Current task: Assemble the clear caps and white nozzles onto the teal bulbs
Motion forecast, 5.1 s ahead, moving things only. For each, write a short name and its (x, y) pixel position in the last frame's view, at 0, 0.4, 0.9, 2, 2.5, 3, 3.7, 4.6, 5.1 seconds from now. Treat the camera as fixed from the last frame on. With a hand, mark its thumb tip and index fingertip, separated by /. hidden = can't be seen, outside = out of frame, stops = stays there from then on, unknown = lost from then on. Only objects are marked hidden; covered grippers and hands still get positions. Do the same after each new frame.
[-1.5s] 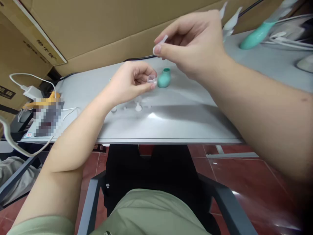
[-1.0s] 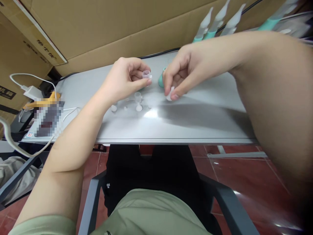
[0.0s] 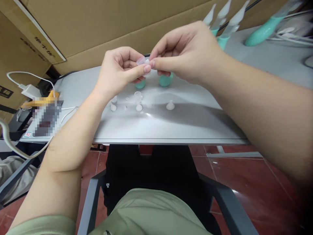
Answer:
clear cap: (144, 64) (144, 65) (146, 68) (146, 74) (148, 77) (148, 79) (157, 87) (165, 95) (169, 92)
left hand: (154, 68)/(143, 66) (161, 65)/(144, 64) (159, 69)/(146, 67) (163, 77)/(147, 72) (159, 81)/(146, 73) (157, 89)/(148, 78) (154, 93)/(157, 89) (157, 98)/(172, 82) (159, 94)/(164, 85)
right hand: (140, 69)/(151, 65) (142, 62)/(151, 66) (142, 68)/(154, 68) (147, 75)/(154, 72) (153, 79)/(158, 75) (176, 84)/(166, 81) (176, 90)/(173, 84) (165, 90)/(170, 88) (177, 76)/(174, 80)

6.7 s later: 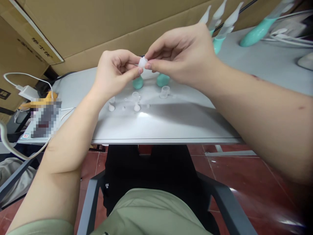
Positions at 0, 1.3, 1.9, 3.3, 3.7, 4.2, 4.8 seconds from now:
white nozzle: (143, 63) (142, 60) (144, 62) (163, 105) (166, 104) (163, 103) (163, 103)
left hand: (158, 68)/(148, 68) (147, 62)/(141, 67) (152, 68)/(145, 68) (151, 102)/(160, 109) (159, 100)/(162, 107) (138, 75)/(140, 72) (111, 109)/(110, 106)
right hand: (142, 66)/(146, 64) (144, 61)/(147, 61) (138, 68)/(155, 56) (186, 103)/(178, 101) (184, 103)/(173, 103) (163, 86)/(173, 83) (127, 105)/(132, 110)

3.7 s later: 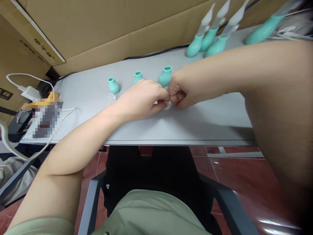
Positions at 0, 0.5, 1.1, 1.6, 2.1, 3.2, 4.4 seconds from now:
white nozzle: (167, 105) (160, 109) stops
white nozzle: (111, 109) (111, 109) (111, 108) (110, 107) (109, 83) (111, 82) (113, 81)
left hand: (160, 101)/(163, 108) (138, 76)/(141, 72) (111, 110)/(111, 106) (109, 110)/(109, 109) (109, 90)/(103, 86) (112, 90)/(105, 85) (114, 91)/(104, 87)
right hand: (185, 103)/(175, 104) (164, 86)/(174, 84) (128, 106)/(132, 111) (136, 103)/(133, 114) (119, 83)/(114, 86) (115, 79)/(115, 86) (118, 76)/(112, 80)

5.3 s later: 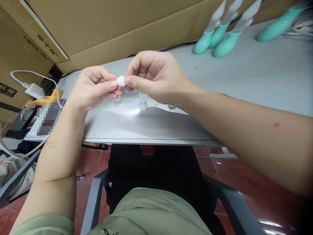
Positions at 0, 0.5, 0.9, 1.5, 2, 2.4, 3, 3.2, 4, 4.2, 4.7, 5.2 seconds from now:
white nozzle: (121, 81) (121, 83) (120, 86) (115, 96) (117, 107) stops
clear cap: (118, 99) (118, 99) (118, 99) (118, 99) (118, 99) (117, 96) (120, 89) (121, 87) stops
left hand: (125, 90)/(116, 84) (123, 94)/(115, 85) (127, 91)/(115, 86) (120, 100)/(111, 94) (117, 111)/(115, 107) (119, 97)/(113, 94) (121, 91)/(116, 92) (129, 91)/(115, 89) (118, 90)/(112, 84) (119, 92)/(111, 85) (120, 93)/(115, 87) (121, 91)/(112, 87)
right hand: (112, 85)/(130, 80) (113, 82)/(117, 84) (110, 83)/(119, 85) (119, 86)/(120, 94) (135, 96)/(136, 103) (137, 95)/(134, 102) (128, 85)/(120, 90) (124, 83)/(121, 87) (125, 84)/(126, 85) (123, 86)/(125, 85) (122, 88)/(125, 85) (123, 91)/(126, 88)

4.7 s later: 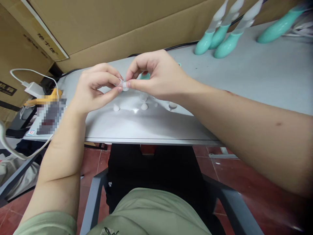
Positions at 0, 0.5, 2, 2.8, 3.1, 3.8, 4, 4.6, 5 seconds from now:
clear cap: (125, 86) (125, 86) (127, 81) hidden hidden (134, 61) (137, 55) (135, 62) (130, 70)
teal bulb: hidden hidden hidden hidden hidden (119, 80) (114, 71) (123, 87) (122, 88)
left hand: (121, 92)/(115, 86) (122, 90)/(112, 86) (124, 92)/(119, 82) (125, 75)/(111, 90) (128, 75)/(119, 84) (126, 84)/(120, 84) (125, 70)/(118, 72) (131, 80)/(129, 93) (133, 82)/(131, 94)
right hand: (124, 87)/(127, 84) (124, 90)/(128, 87) (116, 92)/(131, 85) (122, 94)/(129, 87) (116, 90)/(123, 83) (117, 69)/(130, 70) (114, 62)/(131, 63) (119, 49)/(135, 57) (120, 51)/(135, 65)

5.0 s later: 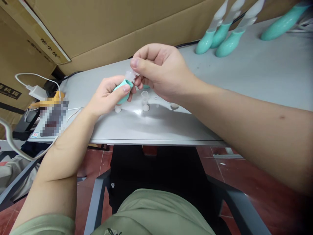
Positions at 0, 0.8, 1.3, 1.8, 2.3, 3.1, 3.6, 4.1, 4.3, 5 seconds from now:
white nozzle: (118, 109) (118, 109) (118, 109) (118, 109) (118, 109) (118, 109) (118, 109) (118, 109) (118, 108) (127, 70)
clear cap: (131, 75) (130, 79) (130, 79) (131, 80) (129, 81) (129, 89) (127, 87) (109, 63) (113, 69) (115, 76)
teal bulb: (123, 91) (120, 92) (118, 90) (117, 89) (117, 89) (119, 95) (118, 92) (105, 76) (109, 81) (108, 87)
left hand: (134, 85)/(133, 96) (134, 82)/(129, 97) (136, 84)/(126, 98) (135, 87)/(122, 99) (134, 87)/(121, 97) (133, 97)/(120, 102) (133, 92)/(124, 98) (111, 72)/(111, 73) (117, 74)/(114, 81) (118, 82)/(114, 87)
right hand: (120, 56)/(135, 68) (116, 65)/(133, 76) (109, 72)/(134, 79) (119, 81)/(132, 81) (119, 63)/(135, 81) (117, 79)/(136, 91) (116, 83)/(134, 91) (120, 107)/(116, 104) (126, 104)/(127, 115) (130, 68)/(129, 71)

